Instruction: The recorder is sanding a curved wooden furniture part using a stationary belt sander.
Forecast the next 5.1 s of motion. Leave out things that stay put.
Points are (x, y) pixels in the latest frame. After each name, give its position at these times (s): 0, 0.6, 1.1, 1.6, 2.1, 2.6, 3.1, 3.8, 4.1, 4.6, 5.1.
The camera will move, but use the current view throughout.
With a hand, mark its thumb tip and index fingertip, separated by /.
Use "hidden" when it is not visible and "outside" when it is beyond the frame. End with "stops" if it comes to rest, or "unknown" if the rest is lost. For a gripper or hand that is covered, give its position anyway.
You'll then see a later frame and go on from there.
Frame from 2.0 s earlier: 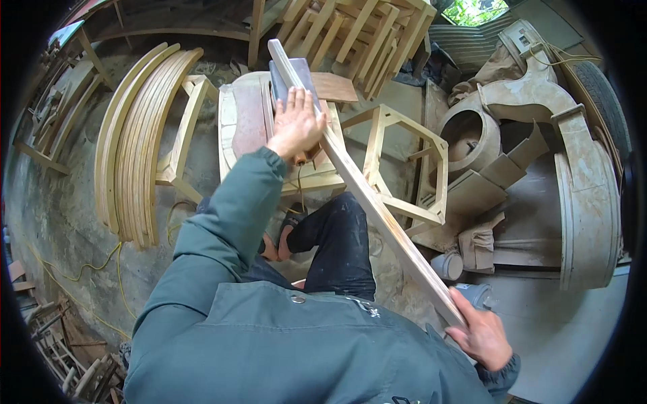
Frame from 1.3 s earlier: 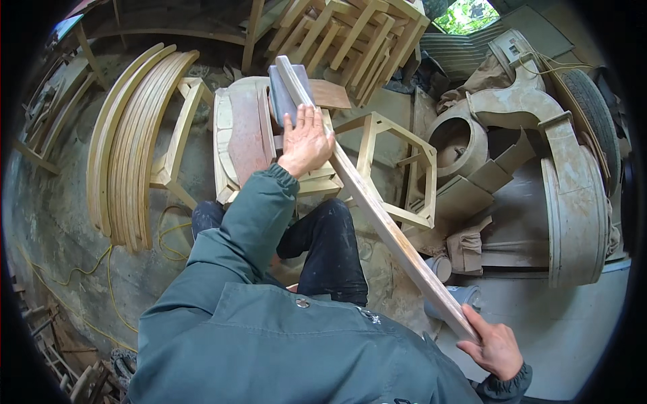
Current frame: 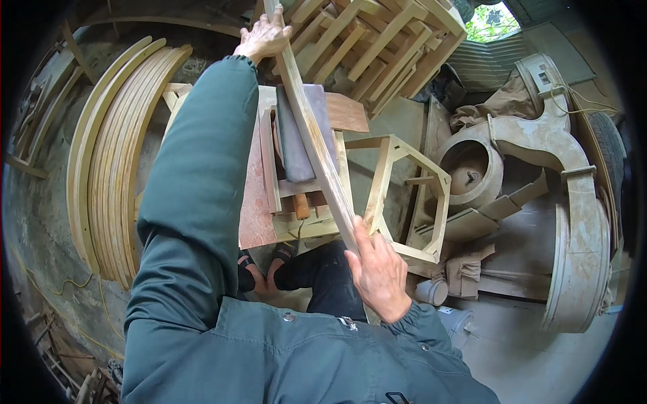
curved wooden rail: (294, 91) (298, 60) (292, 22) (292, 41) (304, 162) (321, 187) (307, 172) (317, 152) (330, 196) (309, 153) (311, 137)
left hand: (288, 28)/(278, 7) (305, 46)/(286, 19) (212, 179)/(185, 157) (244, 222)/(212, 189) (342, 249)/(340, 233) (354, 258)/(327, 237) (327, 204)/(312, 169) (326, 152)/(309, 110) (350, 238)/(340, 210) (328, 195)/(317, 159) (312, 119)/(294, 81)
right hand: (352, 258)/(358, 218) (314, 163)/(320, 130) (301, 93)/(310, 68) (323, 164)/(326, 133) (361, 311)/(369, 289) (344, 300)/(356, 280) (322, 275)/(335, 257) (323, 246)/(337, 226) (340, 297)/(351, 282) (322, 268)/(333, 249) (320, 236)/(339, 201)

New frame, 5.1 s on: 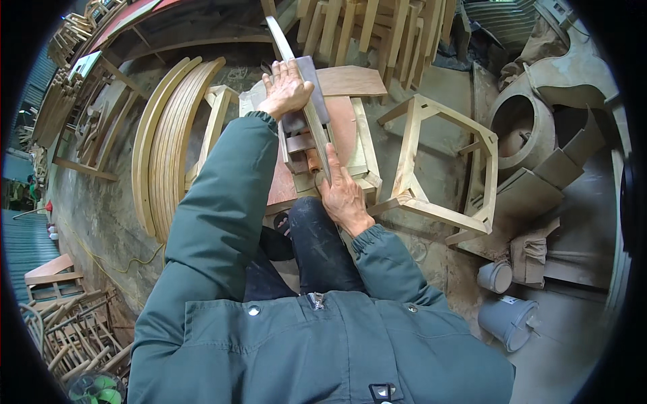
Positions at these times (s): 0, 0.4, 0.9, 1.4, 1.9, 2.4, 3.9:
curved wooden rail: (303, 96) (328, 140) (315, 108) (299, 71) (289, 57) (314, 94) (406, 204)
left hand: (307, 84)/(288, 60) (348, 159)/(318, 121) (325, 97)/(300, 72) (300, 56)/(287, 50) (295, 47)/(288, 45) (313, 60)/(294, 47) unknown
right hand: (327, 183)/(335, 146) (366, 275)/(378, 241) (346, 213)/(356, 165) (308, 116)/(314, 80) (303, 95)/(311, 69) (354, 212)/(364, 164) (420, 402)/(456, 380)

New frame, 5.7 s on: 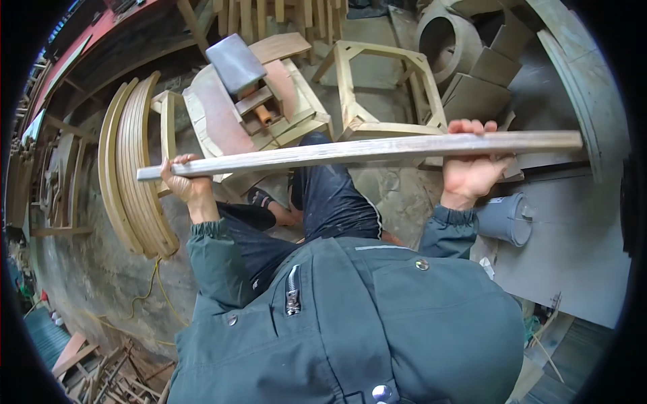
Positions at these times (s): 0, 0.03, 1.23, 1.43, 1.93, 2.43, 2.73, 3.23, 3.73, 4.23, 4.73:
curved wooden rail: (339, 153) (340, 148) (310, 84) (319, 79) (295, 123) (312, 88) (308, 97) (287, 84) (244, 55) (229, 45) (271, 70)
left hand: (164, 159)/(171, 165) (169, 160)/(175, 166) (307, 74)/(291, 56) (272, 63)/(260, 61) (254, 74)/(258, 77) (272, 55)/(273, 61) (304, 73)/(253, 65) (284, 67)/(253, 51) (233, 37)/(219, 31) (229, 34)/(212, 29) (247, 42)/(230, 33)
right hand: (516, 151)/(492, 130) (511, 145)/(489, 119) (379, 185)/(384, 141) (374, 146)/(369, 109) (370, 171)/(340, 177) (396, 216)/(396, 169) (394, 218)/(400, 178) (371, 196)/(372, 155) (294, 117)/(285, 78) (256, 79)/(250, 49) (358, 179)/(352, 135)

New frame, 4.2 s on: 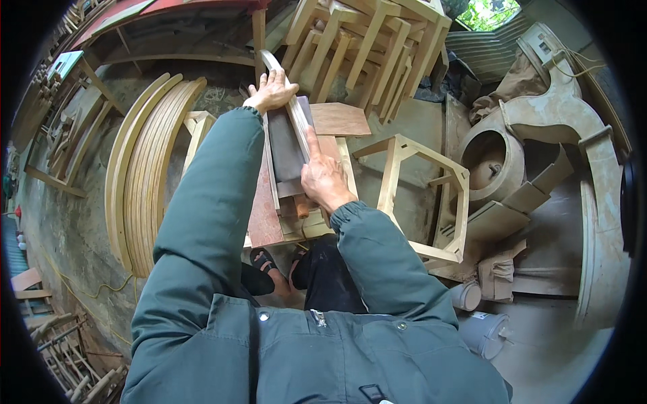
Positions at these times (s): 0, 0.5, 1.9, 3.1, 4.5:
curved wooden rail: (293, 106) (334, 175) (439, 254) (396, 229) (477, 28)
left hand: (297, 89)/(280, 71) (315, 116)/(300, 91) (386, 181)/(379, 140) (364, 190)/(370, 182) (365, 74)/(369, 46)
right hand: (311, 169)/(316, 129) (374, 316)/(389, 286) outside/(490, 388) (446, 370)/(457, 343) (289, 107)/(300, 93)

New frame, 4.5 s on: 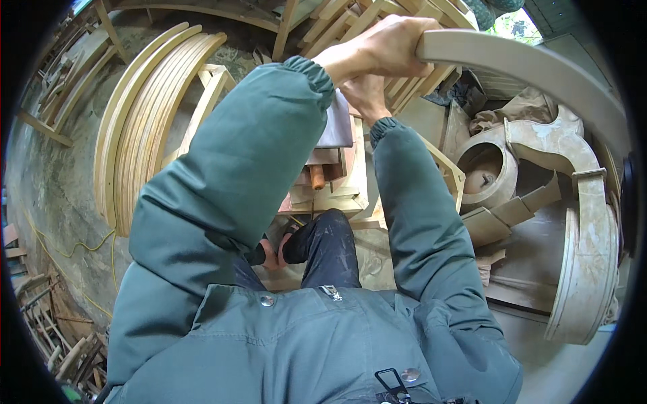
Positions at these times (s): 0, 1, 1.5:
curved wooden rail: (526, 61) (351, 63) (358, 64)
left hand: (429, 65)/(439, 43) (369, 39)/(356, 21) outside
right hand: (330, 74)/(341, 64) (336, 138)/(348, 135) (337, 170)/(360, 133)

